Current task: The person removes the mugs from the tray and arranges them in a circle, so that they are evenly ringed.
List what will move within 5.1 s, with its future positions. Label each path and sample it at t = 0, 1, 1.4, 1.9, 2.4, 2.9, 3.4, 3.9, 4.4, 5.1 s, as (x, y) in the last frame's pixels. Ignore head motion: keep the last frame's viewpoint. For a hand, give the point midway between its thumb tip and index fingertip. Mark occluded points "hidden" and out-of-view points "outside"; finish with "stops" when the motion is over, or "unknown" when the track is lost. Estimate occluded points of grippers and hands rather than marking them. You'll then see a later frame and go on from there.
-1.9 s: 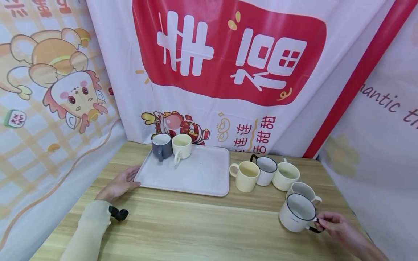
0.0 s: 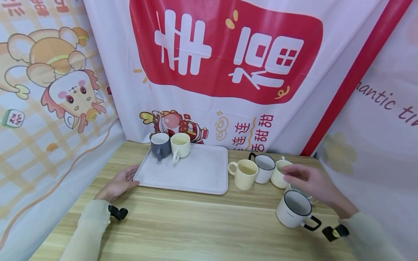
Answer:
cream mug with large loop handle: (180, 145) (180, 145) (180, 145) (180, 145) (179, 149) (182, 159) (188, 169) (211, 177) (238, 190) (262, 203)
right hand: (279, 173) (188, 157) (175, 159) (171, 158) (174, 158) (182, 163) (192, 176) (214, 193) (239, 211) (259, 223)

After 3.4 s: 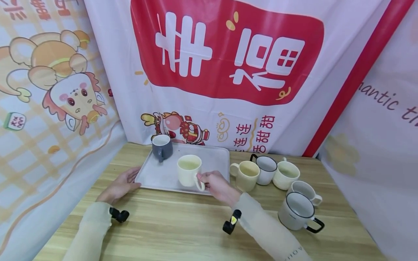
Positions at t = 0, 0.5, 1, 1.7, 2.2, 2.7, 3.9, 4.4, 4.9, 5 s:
cream mug with large loop handle: (189, 170) (212, 178) (239, 192) (264, 205) (270, 207) stops
right hand: (193, 178) (215, 195) (240, 213) (261, 226) (266, 228) (266, 230) (225, 184) (195, 168) (173, 161) (170, 160)

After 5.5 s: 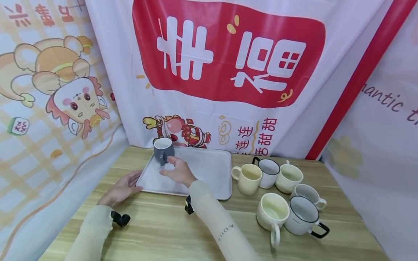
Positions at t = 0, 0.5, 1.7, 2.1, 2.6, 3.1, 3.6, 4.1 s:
dark gray mug: (163, 149) (163, 149) (178, 165) (196, 171) (219, 183) (235, 192) (241, 195) (246, 196)
right hand: (161, 163) (157, 164) (172, 173) (188, 182) (211, 194) (227, 203) (232, 206) (235, 207)

